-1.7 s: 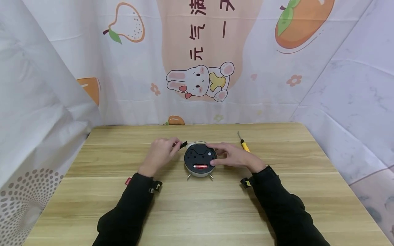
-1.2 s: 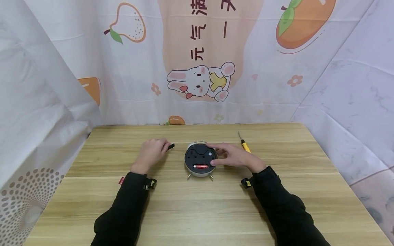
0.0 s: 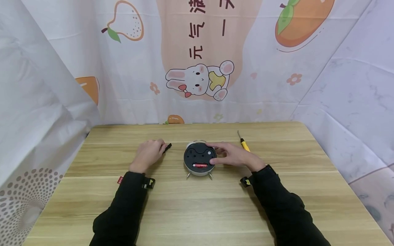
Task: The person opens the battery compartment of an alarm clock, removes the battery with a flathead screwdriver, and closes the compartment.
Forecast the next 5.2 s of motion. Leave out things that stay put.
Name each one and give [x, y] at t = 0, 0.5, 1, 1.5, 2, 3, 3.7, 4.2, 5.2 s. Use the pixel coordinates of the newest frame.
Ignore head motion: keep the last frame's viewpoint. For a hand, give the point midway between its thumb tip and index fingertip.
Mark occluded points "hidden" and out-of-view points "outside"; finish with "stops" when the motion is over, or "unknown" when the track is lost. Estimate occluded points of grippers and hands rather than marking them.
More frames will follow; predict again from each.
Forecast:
left hand: [168, 147] [170, 148] [170, 148] [171, 150] [172, 153] [172, 153] [190, 149] [199, 159] [197, 158]

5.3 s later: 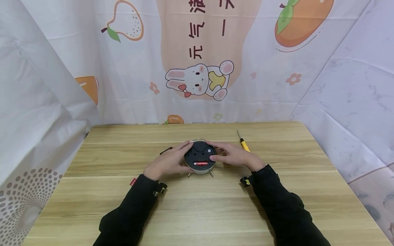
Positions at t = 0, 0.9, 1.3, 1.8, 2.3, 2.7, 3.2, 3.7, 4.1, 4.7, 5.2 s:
yellow-handled flathead screwdriver: [243, 143] [243, 143] [245, 146] [245, 144] [244, 143] [241, 144] [241, 146] [237, 144] [232, 155] [230, 158] [226, 160]
right hand: [211, 151] [243, 143] [251, 148] [246, 144] [246, 144] [243, 143] [243, 146] [236, 146] [229, 159] [226, 163] [225, 167]

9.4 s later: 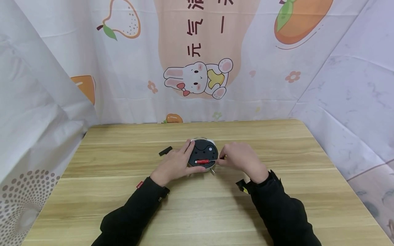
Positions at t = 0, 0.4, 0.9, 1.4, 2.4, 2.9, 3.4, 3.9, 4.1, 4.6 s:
yellow-handled flathead screwdriver: [225, 158] [227, 156] [226, 155] [226, 155] [227, 155] [229, 150] [233, 145] [239, 147] [241, 150] [244, 152]
right hand: [222, 164] [223, 165] [221, 164] [222, 164] [223, 163] [224, 156] [229, 150] [236, 151] [238, 151] [241, 152]

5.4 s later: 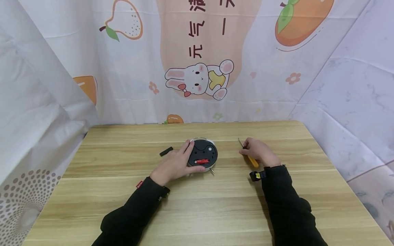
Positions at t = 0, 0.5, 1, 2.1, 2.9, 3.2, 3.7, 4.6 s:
right hand: [247, 151] [247, 152] [246, 151] [246, 150] [238, 150] [227, 152] [215, 159] [212, 161]

